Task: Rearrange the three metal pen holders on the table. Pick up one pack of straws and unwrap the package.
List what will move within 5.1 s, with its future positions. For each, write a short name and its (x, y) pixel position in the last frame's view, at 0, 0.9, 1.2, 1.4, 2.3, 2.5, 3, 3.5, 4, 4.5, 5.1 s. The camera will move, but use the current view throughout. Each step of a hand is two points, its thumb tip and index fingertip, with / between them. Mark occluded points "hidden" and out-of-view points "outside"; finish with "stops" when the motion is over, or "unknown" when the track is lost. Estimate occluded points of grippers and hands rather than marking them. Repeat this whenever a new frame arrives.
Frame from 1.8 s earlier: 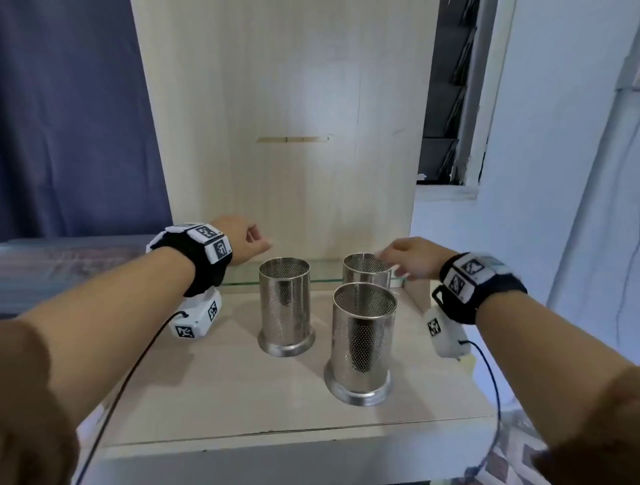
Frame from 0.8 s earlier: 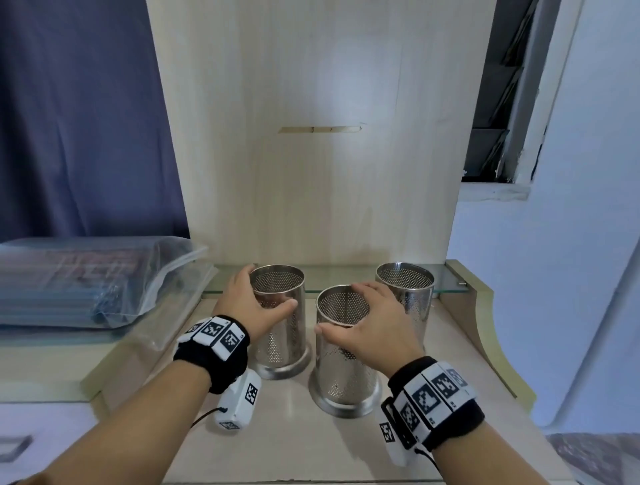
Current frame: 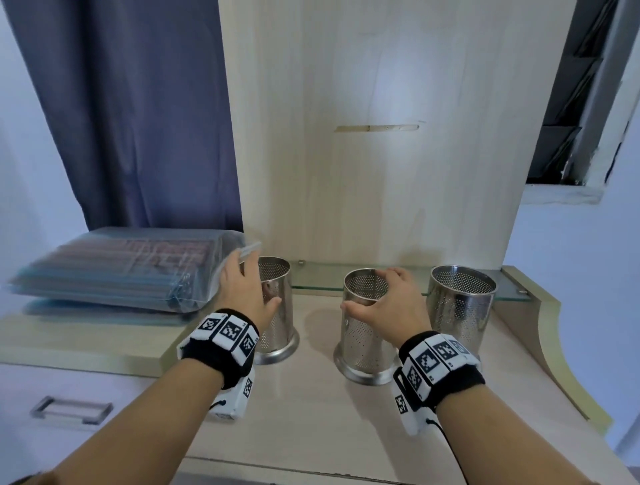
perforated metal pen holder: (272, 310) (267, 297) stops
perforated metal pen holder: (367, 326) (267, 355) (240, 356) (234, 356) (226, 353) stops
perforated metal pen holder: (460, 310) (460, 310) (460, 310) (460, 310) (460, 310) (460, 310) (460, 310) (460, 310) (460, 310) (458, 323) (478, 363)
clear plastic pack of red and blue straws: (130, 269) (130, 269) (131, 267) (127, 265) (155, 79) outside (441, 343) (421, 350) (444, 345) (441, 348) (467, 348)
left hand: (279, 297)/(254, 249) (215, 252)/(197, 235) (214, 257)/(201, 229) (205, 250)/(206, 247) (80, 38)/(103, 48) (184, 9)/outside (370, 210)/(375, 203) (370, 234)/(363, 233) (409, 275)/(383, 223) (432, 287)/(387, 245) (419, 279)/(394, 238)
right hand: (341, 304)/(375, 270) (239, 349)/(264, 284) (213, 350)/(241, 281) (205, 349)/(235, 281) (192, 173)/(260, 104) (314, 113)/(360, 49) (435, 236)/(420, 201) (417, 243)/(406, 229) (429, 251)/(409, 238) (446, 297)/(475, 263) (465, 333)/(463, 267)

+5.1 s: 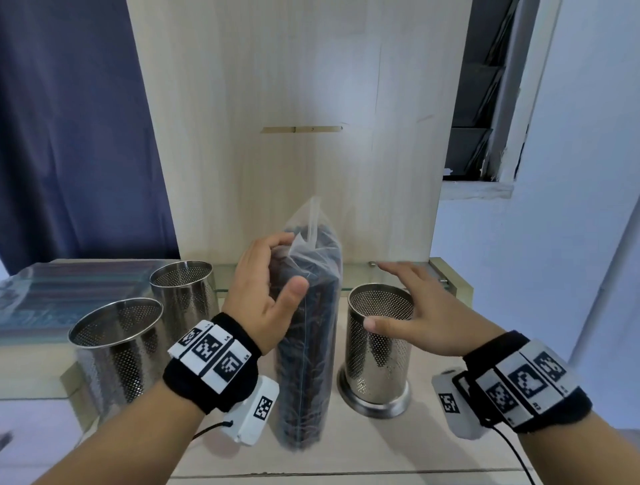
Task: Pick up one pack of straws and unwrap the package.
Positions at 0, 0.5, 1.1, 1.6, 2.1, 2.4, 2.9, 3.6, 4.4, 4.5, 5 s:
left hand: (303, 274)/(297, 236) (298, 232)/(287, 253) (302, 262)/(290, 275) (292, 228)/(295, 253) (301, 235)/(290, 267) (298, 238)/(292, 259) (298, 243)/(304, 257) (302, 241)/(290, 236) (288, 237)/(310, 238) (289, 237)/(307, 229) (271, 241)/(298, 224)
right hand: (363, 323)/(373, 261) (312, 236)/(318, 261) (300, 246)/(313, 258) (307, 215)/(302, 241) (301, 243)/(309, 255) (298, 243)/(305, 258) (306, 245)/(305, 256) (305, 226)/(316, 232) (325, 234)/(298, 229) (324, 237)/(292, 228) (329, 245)/(310, 227)

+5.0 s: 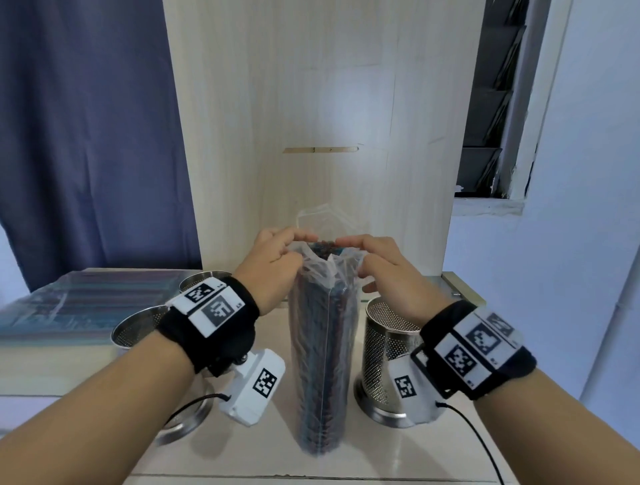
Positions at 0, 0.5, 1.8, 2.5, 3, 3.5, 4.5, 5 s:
clear plastic pack of red and blue straws: (324, 346) (324, 346) (326, 349) (325, 347) (326, 348) (326, 345) (317, 346) (316, 329)
left hand: (296, 254)/(322, 238) (322, 294)/(327, 271) (301, 313)/(289, 248) (326, 348)/(310, 245) (330, 336)/(327, 272) (332, 339)/(284, 252) (325, 353)/(306, 287) (316, 346)/(295, 290)
right hand: (351, 258)/(333, 241) (349, 296)/(341, 268) (351, 314)/(375, 247) (353, 339)/(333, 257) (348, 340)/(320, 270) (344, 324)/(356, 260) (332, 328)/(344, 247) (350, 335)/(374, 279)

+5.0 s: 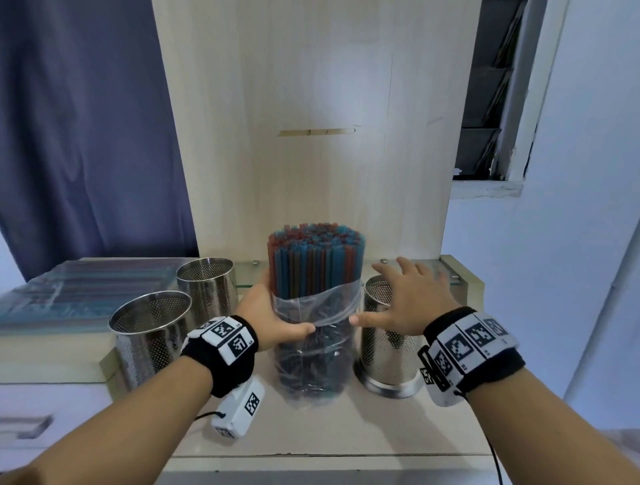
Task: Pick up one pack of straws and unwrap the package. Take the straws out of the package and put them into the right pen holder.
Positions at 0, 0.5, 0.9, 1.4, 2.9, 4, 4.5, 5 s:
perforated metal pen holder: (390, 338) (394, 327) (391, 327) (404, 331) stops
clear plastic pack of red and blue straws: (315, 312) (318, 307) (332, 305) (337, 307) (333, 302) stops
bunch of mostly blue straws: hidden hidden hidden hidden (366, 259) (392, 227) (431, 201) (452, 224)
left hand: (316, 329)/(294, 275) (319, 323)/(287, 282) (332, 326)/(300, 281) (345, 330)/(302, 276) (333, 310)/(298, 284) (330, 307)/(293, 285) (329, 308)/(298, 289) (329, 309)/(299, 286)
right hand: (349, 317)/(373, 262) (376, 312)/(389, 264) (379, 315)/(392, 266) (340, 284)/(371, 244) (354, 253)/(354, 253) (387, 188)/(391, 181) (438, 149)/(447, 143) (451, 177)/(456, 172)

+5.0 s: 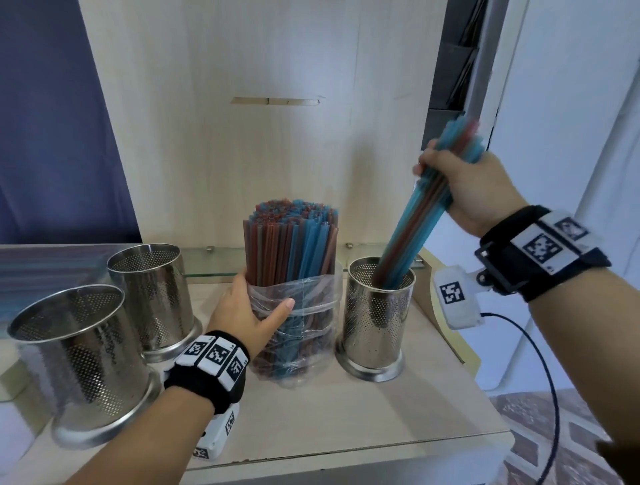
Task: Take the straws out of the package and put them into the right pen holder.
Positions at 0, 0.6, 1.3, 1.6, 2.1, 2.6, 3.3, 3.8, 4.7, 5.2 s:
perforated metal pen holder: (375, 319) (375, 319) (375, 319) (373, 318) (359, 308) (360, 308) (364, 308) (366, 308) (368, 306) (370, 305)
clear plastic pack of red and blue straws: (292, 291) (293, 290) (294, 289) (297, 290) (296, 289) (301, 289) (304, 280) (316, 280) (322, 278) (322, 278)
bunch of mostly blue straws: (425, 205) (384, 249) (379, 237) stops
left hand: (291, 299)/(258, 275) (290, 299)/(259, 274) (289, 298)/(258, 275) (290, 299)/(258, 276) (285, 305)/(254, 275) (310, 301)/(248, 252) (301, 290)/(265, 270) (310, 274)/(257, 241) (297, 251)/(266, 241) (295, 255)/(267, 242)
right hand: (422, 155)/(427, 149) (364, 234)/(366, 241) (387, 300)/(395, 243) (367, 308)/(385, 251) (346, 302)/(375, 249) (349, 302)/(376, 251) (354, 304)/(377, 251) (359, 305)/(378, 250) (362, 306)/(377, 275) (362, 296)/(389, 246)

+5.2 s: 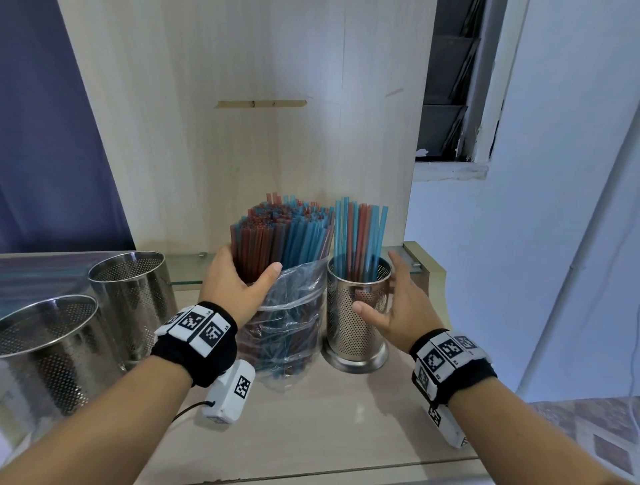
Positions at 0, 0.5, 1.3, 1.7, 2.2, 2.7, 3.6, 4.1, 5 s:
bunch of mostly red straws: hidden (249, 247) (231, 232) (214, 205) (156, 126) (265, 287) (352, 171) (362, 225) (384, 242)
left hand: (277, 262)/(249, 249) (269, 249)/(251, 249) (243, 216)/(241, 213) (220, 159)/(219, 162) (143, 40)/(144, 51) (291, 220)/(290, 232) (373, 124)/(363, 138) (384, 211)/(372, 218) (309, 289)/(241, 227)

